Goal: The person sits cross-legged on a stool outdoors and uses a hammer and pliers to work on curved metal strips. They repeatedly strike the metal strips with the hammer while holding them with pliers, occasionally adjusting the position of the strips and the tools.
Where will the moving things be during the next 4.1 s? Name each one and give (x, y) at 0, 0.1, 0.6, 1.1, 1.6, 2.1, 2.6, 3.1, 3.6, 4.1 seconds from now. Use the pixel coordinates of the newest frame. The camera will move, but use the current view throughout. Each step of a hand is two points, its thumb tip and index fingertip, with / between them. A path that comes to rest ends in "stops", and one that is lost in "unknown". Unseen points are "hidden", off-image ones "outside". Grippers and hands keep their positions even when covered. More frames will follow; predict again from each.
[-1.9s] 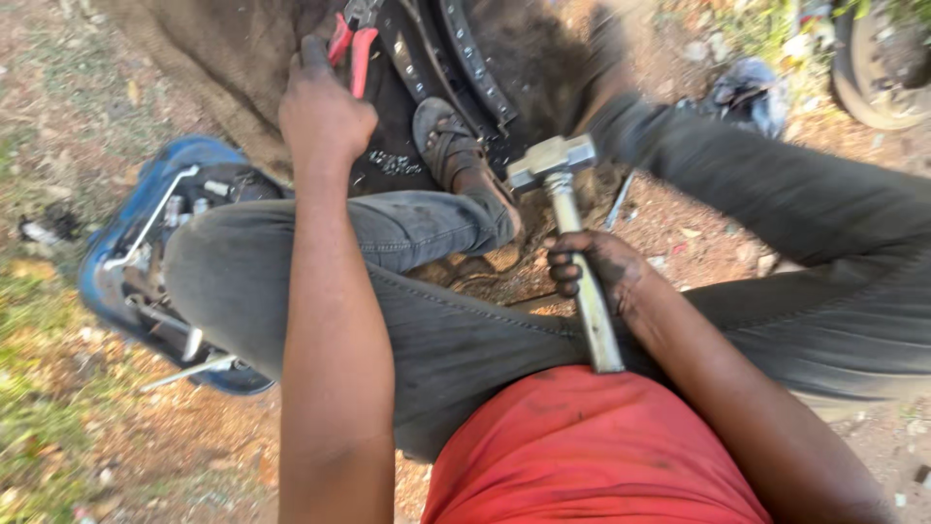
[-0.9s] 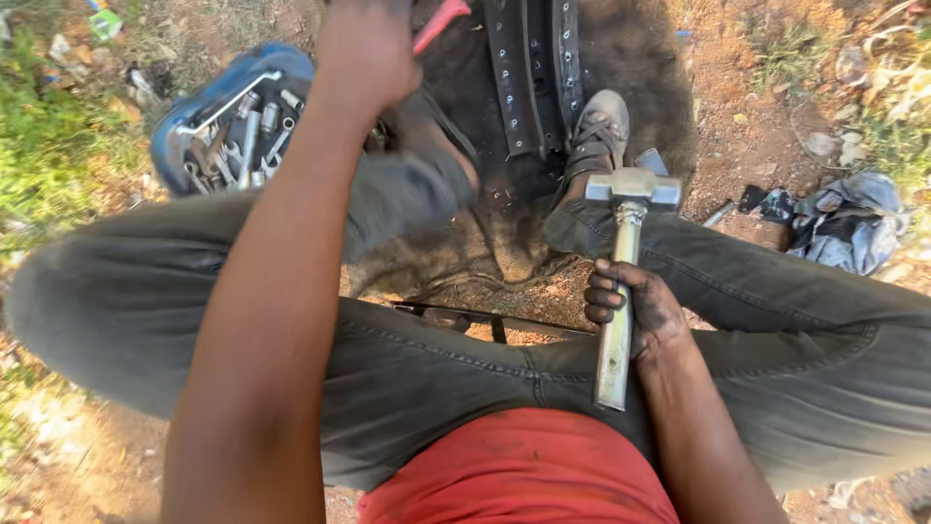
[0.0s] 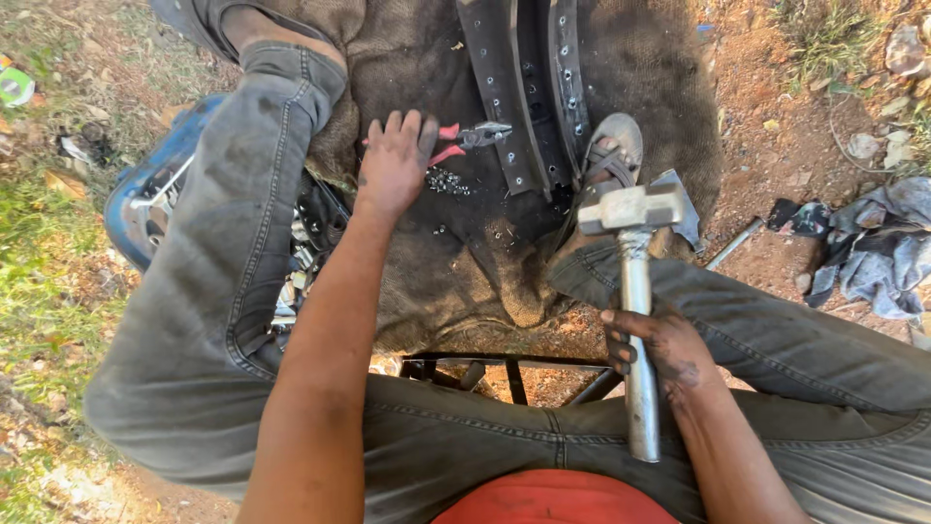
steel hammer: (636, 291) (628, 290) (633, 290) (658, 219) (567, 215) (577, 199) (570, 196) (575, 188) stops
left hand: (423, 146)/(428, 117) (425, 148)/(429, 118) (423, 151)/(429, 118) (425, 148)/(433, 119) (424, 145)/(428, 120) (414, 175)/(416, 132) (413, 175)/(413, 129) stops
right hand: (604, 312)/(617, 316) (599, 314)/(611, 319) (600, 313)/(613, 314) (576, 275)/(610, 270) (534, 249)/(544, 256) (543, 241)/(574, 220) (535, 247)/(555, 237) (534, 256)/(555, 230) (538, 260)/(567, 219) (534, 261)/(562, 225)

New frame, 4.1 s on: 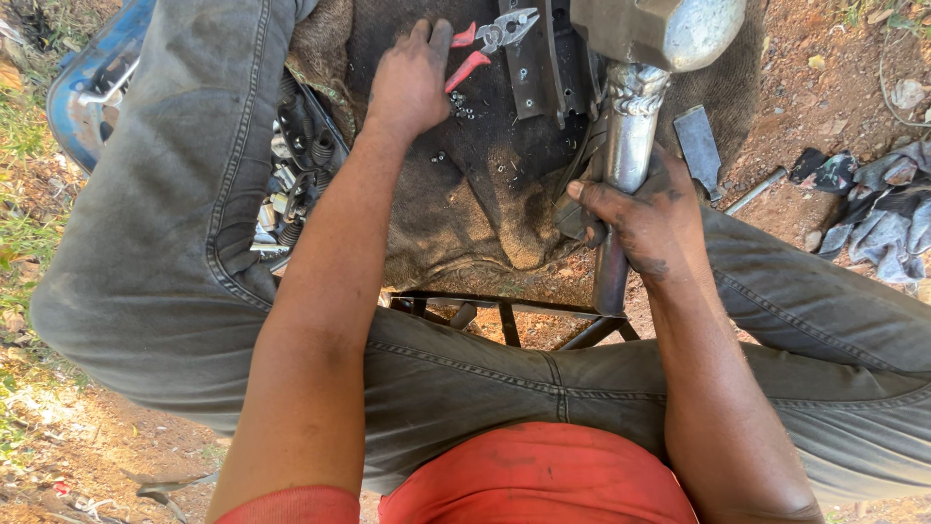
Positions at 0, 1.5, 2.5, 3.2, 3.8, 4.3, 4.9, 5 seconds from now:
steel hammer: (634, 114) (548, 119) (626, 145) (613, 150) (630, 152) (680, 141) (629, 153) (640, 159)
left hand: (432, 91)/(438, 30) (433, 81)/(444, 24) (431, 79)/(437, 24) (425, 89)/(426, 38) (436, 103)/(444, 53) stops
right hand: (576, 188)/(608, 152) (531, 168)/(563, 134) (585, 206)/(604, 179) (582, 200)/(597, 190) (598, 195)/(620, 179) (615, 194)/(645, 162) (601, 190)/(609, 184) (611, 202)/(624, 196)

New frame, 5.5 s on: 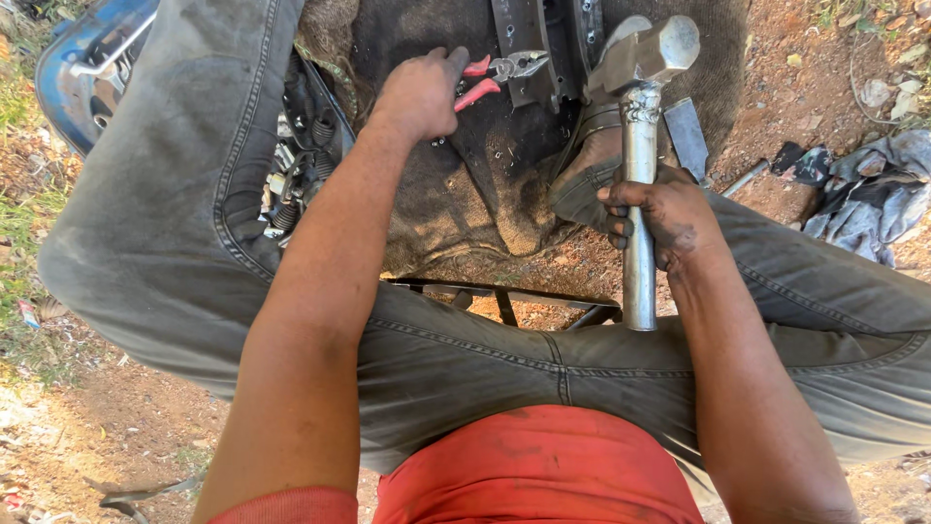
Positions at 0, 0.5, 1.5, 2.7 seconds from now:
steel hammer: (640, 146) (634, 145) (587, 112) (541, 242)
red-handled pliers: (495, 73) (488, 71) (488, 70) outside
left hand: (442, 109)/(456, 60) (438, 111)/(450, 67) (439, 108)/(455, 58) (395, 76)/(371, 9)
right hand: (606, 192)/(622, 181) (602, 196)/(618, 183) (566, 164)/(588, 153) (640, 52)/(656, 42)

